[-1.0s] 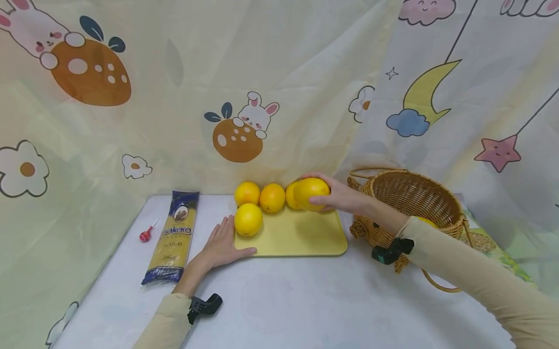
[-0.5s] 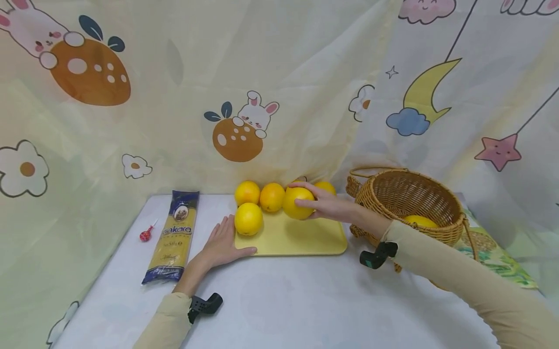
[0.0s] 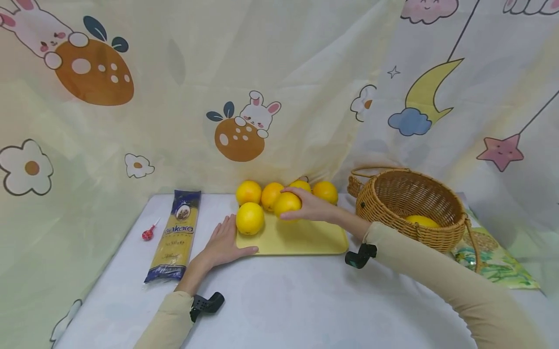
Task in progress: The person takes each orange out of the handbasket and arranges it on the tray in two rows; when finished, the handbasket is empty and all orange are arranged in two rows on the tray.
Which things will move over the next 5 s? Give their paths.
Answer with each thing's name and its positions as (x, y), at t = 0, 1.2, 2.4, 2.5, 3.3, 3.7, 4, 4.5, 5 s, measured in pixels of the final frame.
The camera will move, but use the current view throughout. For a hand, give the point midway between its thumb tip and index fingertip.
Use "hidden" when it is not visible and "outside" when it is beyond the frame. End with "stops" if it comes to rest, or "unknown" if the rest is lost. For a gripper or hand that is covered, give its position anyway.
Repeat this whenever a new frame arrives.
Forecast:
yellow-orange orange: (287, 206) (275, 216) (273, 216) (275, 216) (293, 214) stops
right hand: (281, 205) (272, 218) (271, 217) (273, 217) (340, 239) (348, 234) (357, 239) (387, 197) (398, 216)

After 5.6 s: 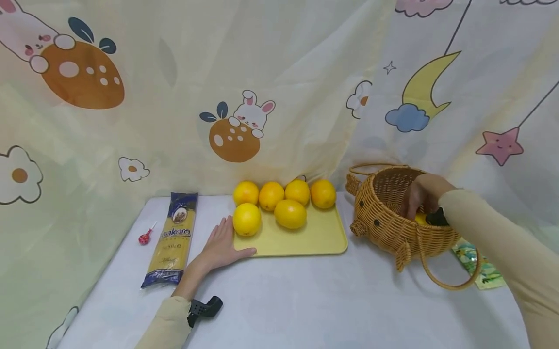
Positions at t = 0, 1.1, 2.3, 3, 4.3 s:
bright yellow orange: (421, 219) (421, 217) (384, 182) (335, 198) (317, 203)
right hand: (408, 224) (407, 221) (391, 171) (339, 188) (317, 193)

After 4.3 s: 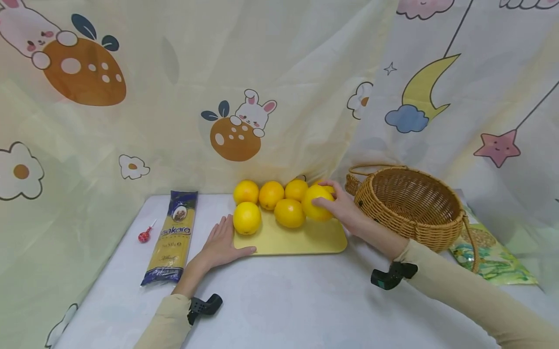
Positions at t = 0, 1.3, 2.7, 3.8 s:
bright yellow orange: (318, 203) (301, 216) stops
right hand: (318, 192) (297, 209) (297, 203) (298, 204)

